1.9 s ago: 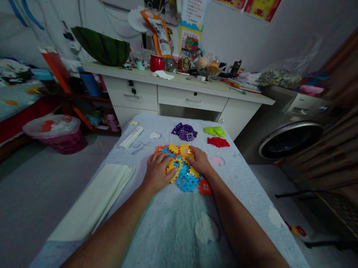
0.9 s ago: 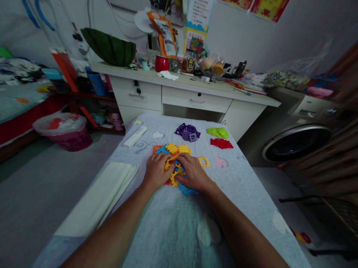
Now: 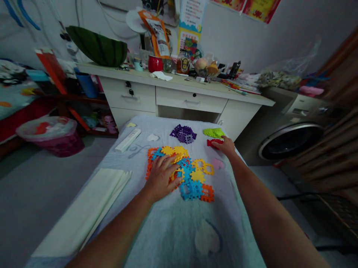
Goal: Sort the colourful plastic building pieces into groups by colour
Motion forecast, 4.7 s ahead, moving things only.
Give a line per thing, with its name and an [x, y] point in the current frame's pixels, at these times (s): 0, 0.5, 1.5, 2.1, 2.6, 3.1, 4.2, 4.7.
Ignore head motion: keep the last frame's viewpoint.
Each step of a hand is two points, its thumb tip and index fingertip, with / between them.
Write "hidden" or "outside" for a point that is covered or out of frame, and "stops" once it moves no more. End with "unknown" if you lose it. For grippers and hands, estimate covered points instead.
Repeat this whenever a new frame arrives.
bunch of red building pieces: [214, 144] [208, 146] [177, 168] [173, 166] [172, 170] [170, 168] [172, 172] [172, 171]
left hand: [180, 177]/[181, 167] [179, 174]/[177, 171] [175, 172]/[174, 163] [161, 163]/[164, 159] [167, 170]/[171, 166] [156, 161]/[159, 158] [169, 166]/[167, 156] [169, 166]/[168, 158]
right hand: [213, 142]/[221, 137] [207, 149]/[210, 144] [199, 146]/[202, 139] [207, 157]/[207, 150] [211, 154]/[213, 148] [207, 153]/[207, 147] [193, 143]/[193, 144] [209, 130]/[220, 125]

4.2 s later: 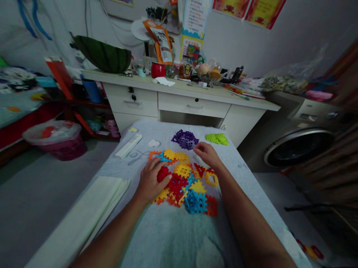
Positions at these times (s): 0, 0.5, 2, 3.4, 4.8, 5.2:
bunch of lime green building pieces: [217, 139] [214, 138] [203, 164] [185, 169] [179, 172] [179, 172]
left hand: [169, 174]/[168, 163] [169, 174]/[168, 165] [169, 173]/[169, 165] [168, 170]/[168, 165] [159, 165]/[161, 161] [169, 172]/[166, 162]
right hand: [195, 150]/[195, 151] [212, 136]/[223, 130] [205, 141]/[213, 135] [180, 159]/[180, 149] [179, 158]/[181, 158] [177, 141]/[188, 128]

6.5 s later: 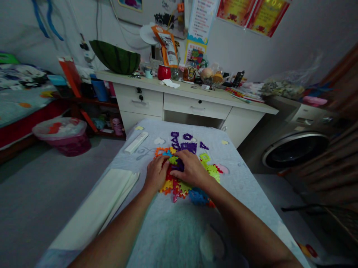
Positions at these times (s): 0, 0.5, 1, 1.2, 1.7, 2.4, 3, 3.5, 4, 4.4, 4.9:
bunch of red building pieces: [171, 174] [169, 167] [170, 166] [167, 165] [168, 166] [166, 165] [167, 165] [169, 169] [166, 164] stops
bunch of lime green building pieces: [208, 168] [203, 163] [204, 165] [202, 165] [189, 172] stops
bunch of purple building pieces: [183, 153] [186, 153] [187, 147] [184, 155] [181, 158] [183, 163] [185, 167] stops
left hand: [168, 161]/[171, 158] [176, 167]/[172, 158] [173, 164]/[171, 157] [173, 164]/[168, 153] [169, 164]/[168, 157] [169, 160]/[168, 157] [165, 158]/[167, 156] [166, 158]/[167, 157] [172, 162]/[168, 157] [173, 163]/[169, 157] [177, 167]/[170, 156]
right hand: [171, 172]/[173, 156] [184, 177]/[182, 159] [176, 188]/[174, 163] [178, 165]/[176, 158] [180, 145]/[187, 134] [184, 157]/[182, 147] [170, 144]/[174, 135] [182, 152]/[182, 147] [179, 151]/[176, 141] [186, 150]/[184, 147] [194, 152]/[198, 143]

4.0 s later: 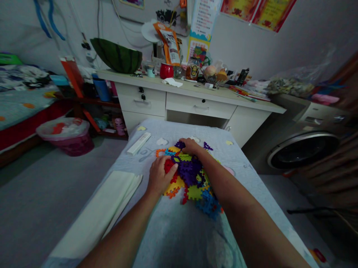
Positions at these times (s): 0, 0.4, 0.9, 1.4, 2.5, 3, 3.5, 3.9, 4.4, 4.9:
bunch of red building pieces: [169, 167] [170, 167] [171, 168] [171, 168] [167, 168] [160, 165] [175, 172] [175, 173] [176, 174] [178, 172]
bunch of lime green building pieces: [200, 184] [200, 184] [200, 184] [200, 184] [224, 174] [227, 177] [226, 171] stops
bunch of purple building pieces: [189, 170] [189, 170] [189, 170] [189, 170] [193, 173] [184, 173] [189, 164] [186, 163] [197, 177] [200, 179]
left hand: [175, 164]/[172, 159] [177, 166]/[172, 159] [181, 169]/[174, 158] [177, 169]/[174, 159] [192, 194]/[192, 176] [177, 175]/[178, 172] [185, 182]/[181, 172] [184, 178]/[183, 172] [178, 175]/[177, 169] [175, 174]/[173, 171]
right hand: [183, 152]/[179, 142] [190, 151]/[187, 148] [198, 154]/[202, 144] [203, 151]/[202, 144] [199, 166]/[197, 154] [186, 183]/[182, 172] [199, 174]/[197, 164] [187, 166]/[184, 161] [208, 177]/[202, 172] [186, 171]/[185, 161]

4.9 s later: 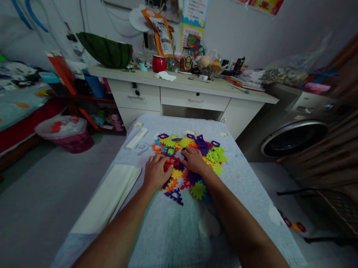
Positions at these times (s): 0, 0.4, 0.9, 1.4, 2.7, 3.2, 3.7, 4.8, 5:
white remote control: [137, 138] [137, 138] [137, 138] [137, 138] [137, 138] [137, 138] [137, 138] [147, 140] [153, 143]
bunch of red building pieces: [173, 163] [172, 164] [172, 159] [172, 158] [165, 166] [172, 161] [181, 151] [173, 166] [173, 166]
bunch of lime green building pieces: [215, 159] [219, 156] [218, 154] [218, 154] [207, 165] [206, 162] [201, 160] [204, 153] [204, 153]
bunch of purple building pieces: [192, 168] [191, 169] [191, 169] [191, 169] [189, 177] [189, 174] [193, 171] [191, 176] [191, 176]
pile of yellow, blue and orange building pieces: [187, 169] [187, 170] [187, 170] [187, 170] [188, 173] [189, 171] [190, 169] [186, 161] [186, 161]
left hand: [171, 166]/[169, 162] [175, 166]/[176, 162] [169, 160]/[166, 155] [171, 162]/[168, 155] [162, 201]/[163, 164] [175, 190]/[174, 160] [187, 174]/[191, 155] [148, 146]/[146, 138] [155, 145]/[155, 139]
right hand: [181, 162]/[180, 153] [199, 153]/[202, 143] [194, 143]/[193, 138] [187, 147]/[186, 146] [203, 159]/[202, 146] [206, 183]/[210, 158] [200, 154]/[198, 150] [170, 151]/[167, 144] [167, 152]/[165, 145]

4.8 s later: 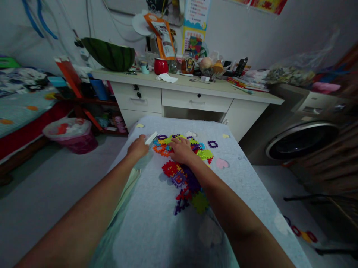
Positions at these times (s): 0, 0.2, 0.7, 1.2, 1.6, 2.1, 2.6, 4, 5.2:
white remote control: [148, 141] [153, 144] [157, 148] [158, 149] [156, 150] [154, 151] [154, 150] [156, 151] hidden
pile of yellow, blue and orange building pieces: [186, 163] [186, 163] [186, 164] [186, 165] [186, 164] [186, 165] [187, 165] [194, 172] [194, 172]
left hand: [148, 147]/[147, 139] [155, 147]/[155, 141] [160, 145]/[161, 144] [161, 145]/[161, 146] [159, 147]/[160, 148] stops
right hand: [170, 153]/[167, 145] [167, 154]/[165, 146] [174, 161]/[171, 150] [174, 161]/[171, 150] [174, 149]/[172, 144] [161, 145]/[158, 139] [172, 149]/[171, 148] [209, 149]/[207, 149] [208, 151]/[206, 152]

